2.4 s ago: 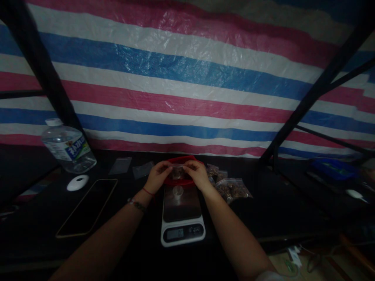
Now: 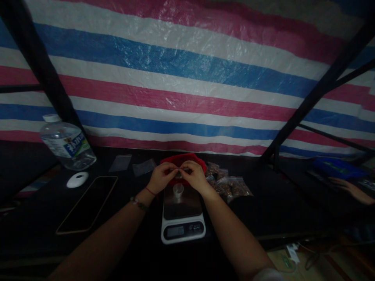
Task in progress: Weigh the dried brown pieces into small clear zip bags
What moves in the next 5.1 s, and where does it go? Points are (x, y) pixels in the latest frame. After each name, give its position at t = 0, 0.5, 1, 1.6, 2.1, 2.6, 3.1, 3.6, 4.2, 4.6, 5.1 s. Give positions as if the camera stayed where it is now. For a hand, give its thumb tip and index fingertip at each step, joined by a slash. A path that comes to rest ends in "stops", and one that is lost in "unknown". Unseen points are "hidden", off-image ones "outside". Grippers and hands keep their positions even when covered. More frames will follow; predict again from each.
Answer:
small clear zip bag filled with brown pieces: (179, 173) (179, 173) (181, 169) (225, 174) stops
small clear zip bag: (143, 168) (143, 168) (143, 168) (146, 167) (151, 166) (173, 165) (178, 169) (179, 166) (176, 171) (169, 167) (152, 170)
left hand: (178, 170)/(178, 171) (177, 168)/(177, 169) (173, 166)/(174, 166) (155, 166)/(154, 161) (150, 162)/(151, 156) (168, 164)/(172, 161) (168, 165)/(171, 159) (165, 162)/(166, 153) (179, 179)/(182, 161) (173, 173)/(172, 158) (159, 175)/(159, 157)
right hand: (180, 170)/(179, 171) (181, 168)/(180, 169) (189, 162)/(187, 163) (229, 164)/(230, 162) (201, 159)/(194, 151) (188, 170)/(180, 169) (188, 170)/(182, 168) (190, 168)/(184, 168) (180, 177)/(176, 167) (184, 171)/(179, 166) (181, 188)/(175, 179)

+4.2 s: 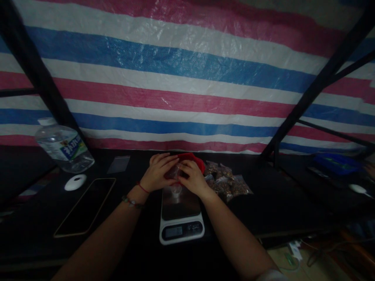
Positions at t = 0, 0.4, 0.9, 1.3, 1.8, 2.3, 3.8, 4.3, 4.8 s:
small clear zip bag: (173, 172) (166, 167) (149, 170) (139, 173) stops
small clear plastic cup: (176, 192) (176, 192) (176, 187) (189, 170) (192, 165) (192, 165) (182, 172) (179, 171) (186, 169)
red plastic bag of dried brown pieces: (183, 166) (183, 166) (183, 166) (178, 168) (178, 166) (177, 168) stops
left hand: (177, 179)/(179, 160) (171, 173)/(169, 158) (157, 175)/(157, 158) (166, 168)/(161, 158) (161, 161)/(159, 152) (166, 164)/(161, 152) unknown
right hand: (178, 177)/(174, 167) (182, 171)/(176, 166) (179, 189)/(173, 179) (190, 169)/(190, 167) (191, 164)/(194, 157) (191, 166)/(194, 158) (183, 177)/(180, 176) (179, 177)/(175, 173) (189, 174)/(182, 171)

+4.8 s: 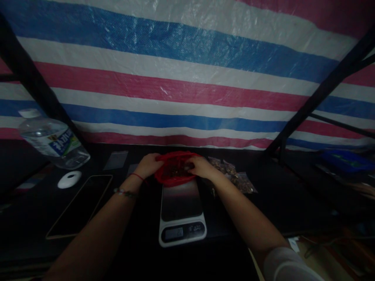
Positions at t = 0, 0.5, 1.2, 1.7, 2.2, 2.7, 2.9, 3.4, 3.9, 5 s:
small clear plastic cup: (187, 166) (186, 169) (178, 168) (177, 167) (180, 165) (188, 168) (187, 167) (186, 167) (184, 168) (184, 170)
left hand: (164, 162)/(164, 161) (163, 149)/(173, 152) (170, 156)/(177, 155) (165, 153)/(177, 153) (158, 151)/(173, 152) (167, 152)/(178, 152) (170, 155)/(179, 155) (178, 171)/(179, 159) (172, 164)/(176, 155) (178, 175)/(181, 170)
right hand: (190, 171)/(183, 168) (189, 173)/(182, 172) (177, 174)/(174, 170) (178, 173)/(173, 167) (178, 171)/(176, 162) (189, 173)/(184, 170) (190, 173)/(183, 171) (187, 171)/(180, 166) (187, 171)/(180, 167) (184, 176)/(177, 169)

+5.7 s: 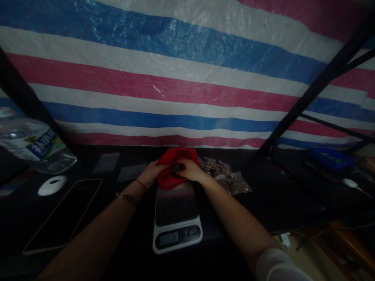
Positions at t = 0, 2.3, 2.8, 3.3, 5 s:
small clear plastic cup: (178, 167) (179, 168) (178, 164) (179, 163) (173, 183)
red plastic bag of dried brown pieces: (176, 167) (177, 163) (173, 163) hidden (170, 161)
right hand: (178, 174)/(173, 167) (178, 174)/(174, 170) (177, 171)/(175, 162) (179, 170)/(178, 159) (194, 165)/(193, 160)

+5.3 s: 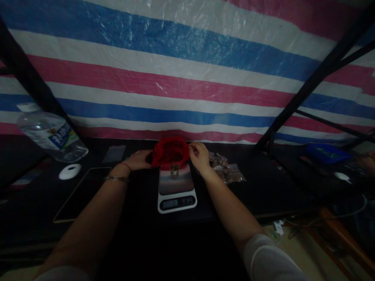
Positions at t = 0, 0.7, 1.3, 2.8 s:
small clear zip bag: (146, 159) (141, 153) (161, 155) (159, 154)
small clear plastic cup: (175, 171) (175, 171) (178, 166) (181, 154)
right hand: (191, 147)/(188, 146) (190, 153)/(186, 152) (177, 172)/(175, 164) (180, 162)/(180, 146)

